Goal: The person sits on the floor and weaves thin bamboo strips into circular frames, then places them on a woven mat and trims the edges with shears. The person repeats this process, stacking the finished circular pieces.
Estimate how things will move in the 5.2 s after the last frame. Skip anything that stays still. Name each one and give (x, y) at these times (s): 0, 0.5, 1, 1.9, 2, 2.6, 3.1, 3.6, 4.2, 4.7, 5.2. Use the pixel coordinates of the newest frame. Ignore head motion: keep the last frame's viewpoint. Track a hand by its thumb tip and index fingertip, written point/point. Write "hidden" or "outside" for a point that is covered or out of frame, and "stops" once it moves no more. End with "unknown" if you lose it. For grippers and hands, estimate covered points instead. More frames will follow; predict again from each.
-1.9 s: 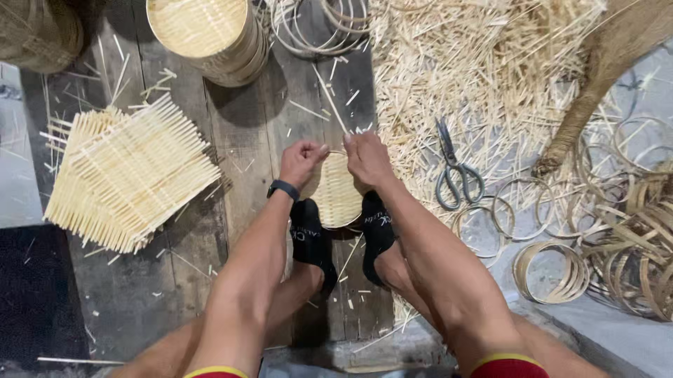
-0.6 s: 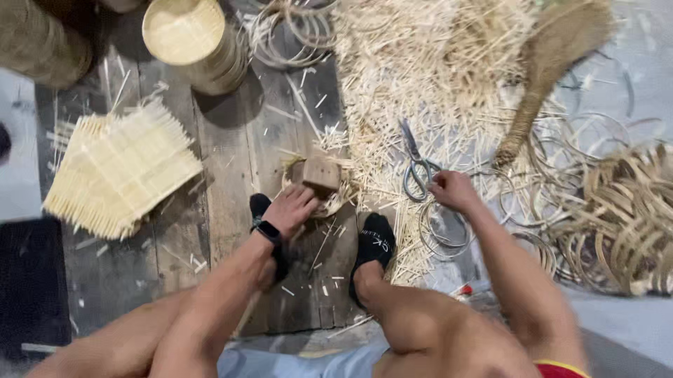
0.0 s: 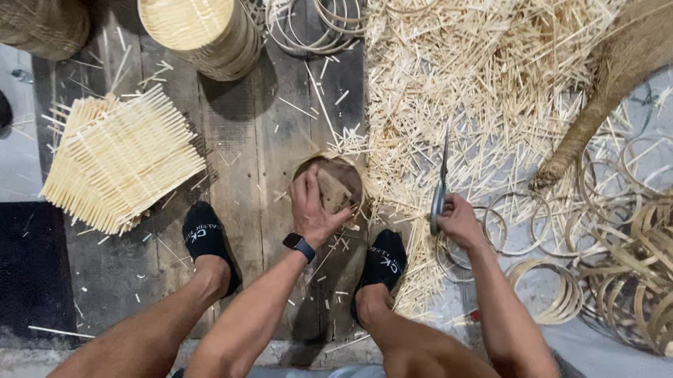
metal shears: (441, 189) (371, 207) (391, 200) (395, 193) (396, 193) (388, 189) (390, 193) (393, 195) (385, 186) (400, 202) (407, 201)
round woven bamboo tray: (329, 189) (330, 193) (336, 192) (337, 196) (338, 196) (338, 196) (338, 195) (340, 194) (344, 195) (338, 196) (338, 197)
wooden disc mold with block handle: (329, 186) (332, 191) (336, 190) (338, 194) (339, 194) (339, 194) (339, 194) (341, 193) (344, 194) (340, 195) (338, 195)
left hand: (347, 207)/(313, 163) (337, 218)/(330, 172) (360, 210)/(340, 174) (333, 220)/(343, 176) (342, 217)/(348, 175) (343, 217)/(349, 184) (337, 219)/(352, 189) (357, 214)/(335, 174) (348, 218)/(350, 179) (337, 217)/(355, 187) (350, 216)/(347, 180)
right hand: (427, 209)/(437, 206) (363, 232)/(371, 239) (396, 214)/(416, 203) (401, 200)/(415, 191) (398, 202)/(416, 190) (399, 201)/(412, 189) (406, 208)/(413, 195) (402, 214)/(427, 200) (393, 203)/(419, 197) (405, 203)/(413, 185) (403, 203)/(420, 191)

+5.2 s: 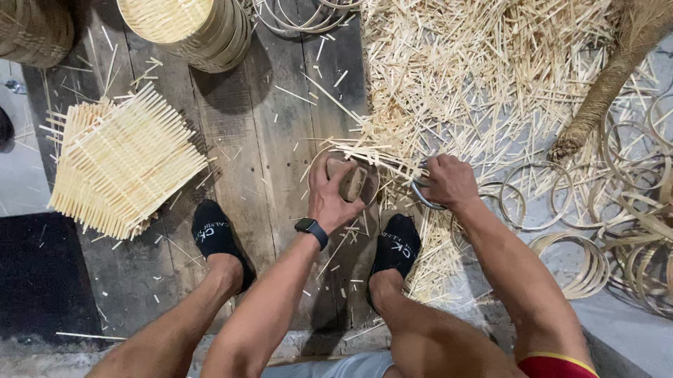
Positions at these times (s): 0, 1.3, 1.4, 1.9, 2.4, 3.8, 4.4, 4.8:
metal shears: (417, 181) (466, 149) stops
round woven bamboo tray: (345, 182) (358, 202) (356, 201) (353, 197) (353, 190) (364, 185) (367, 177) (364, 175)
wooden disc mold with block handle: (345, 180) (355, 205) (355, 205) (353, 196) (352, 184) (368, 200) (374, 182) (373, 183)
bunch of bamboo offcut strips: (376, 158) (386, 169) (384, 167) (347, 105) stops
left hand: (359, 200)/(353, 163) (353, 166)/(349, 160) (352, 164)/(348, 158) (326, 184)/(321, 185) (320, 182)/(320, 180) (359, 187)/(356, 171) (354, 166)/(350, 162) (349, 160)/(346, 158)
right hand: (414, 182)/(431, 168) (377, 187)/(385, 186) (375, 187)/(382, 187) (378, 190)/(386, 186) (380, 197)/(374, 199) (377, 182)/(377, 165) (362, 197)/(378, 191) (356, 195)/(375, 195)

